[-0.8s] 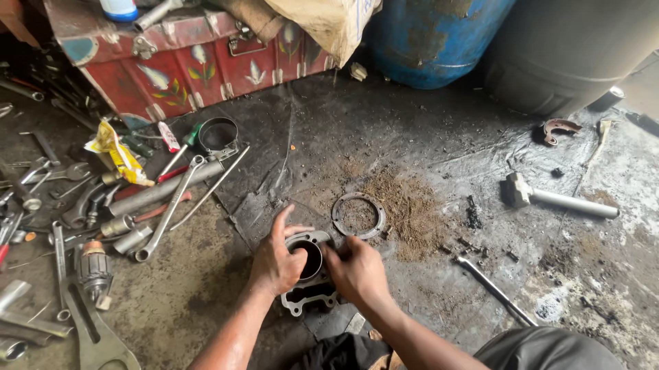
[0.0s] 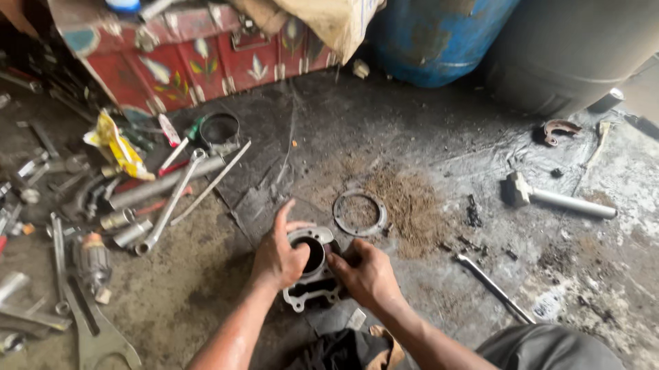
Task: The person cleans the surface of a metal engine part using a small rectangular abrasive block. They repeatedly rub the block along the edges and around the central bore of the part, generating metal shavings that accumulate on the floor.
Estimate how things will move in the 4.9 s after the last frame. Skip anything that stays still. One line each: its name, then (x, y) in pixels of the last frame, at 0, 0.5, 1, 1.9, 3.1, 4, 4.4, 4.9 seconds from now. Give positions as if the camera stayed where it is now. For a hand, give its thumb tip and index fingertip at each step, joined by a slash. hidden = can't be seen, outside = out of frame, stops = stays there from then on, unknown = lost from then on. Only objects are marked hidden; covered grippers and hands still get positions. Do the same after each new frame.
small dark abrasive block: (336, 248) (337, 241) (337, 244) (321, 229) (281, 233) (317, 228) (332, 232) (312, 233)
left hand: (300, 245)/(290, 199) (302, 244)/(289, 197) (301, 246)/(282, 196) (298, 244)/(268, 188) (290, 248)/(244, 236) (293, 248)/(254, 236) (300, 241)/(255, 217) (290, 193)/(253, 172)
right hand: (324, 249)/(344, 258) (330, 249)/(348, 257) (329, 251)/(344, 259) (318, 240)/(340, 242) (284, 241)/(300, 229) (315, 235)/(332, 231) (324, 242)/(346, 242) (314, 243)/(331, 241)

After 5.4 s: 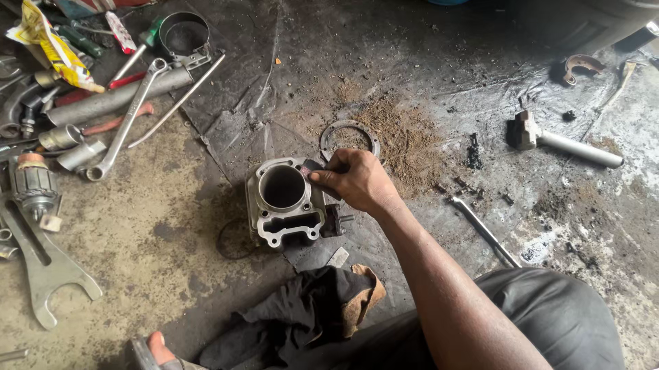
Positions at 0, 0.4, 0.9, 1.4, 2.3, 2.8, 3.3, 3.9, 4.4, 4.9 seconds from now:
metal engine cylinder block: (287, 200) (287, 200) (287, 200) (297, 208) (305, 217) (305, 208) (308, 217) (298, 204) (306, 197) (307, 200)
small dark abrasive block: (312, 168) (311, 170) (315, 170) (277, 142) (302, 163) (312, 167) (289, 152) (345, 211) (371, 167) (351, 187)
left hand: (255, 111)/(219, 97) (257, 107)/(230, 104) (223, 74)/(212, 93) (277, 157)/(265, 153) (279, 164)/(266, 150) (273, 165)/(253, 146) (277, 163)/(272, 156) (300, 223)/(298, 159) (323, 197)/(262, 163) (306, 165)/(294, 168)
right hand: (310, 179)/(330, 178) (309, 181)/(329, 181) (311, 177)/(324, 172) (279, 152)/(291, 145) (294, 166)/(309, 170) (306, 172)/(323, 173) (288, 157)/(302, 158) (352, 202)/(342, 223) (365, 167)/(369, 167) (334, 187)/(342, 188)

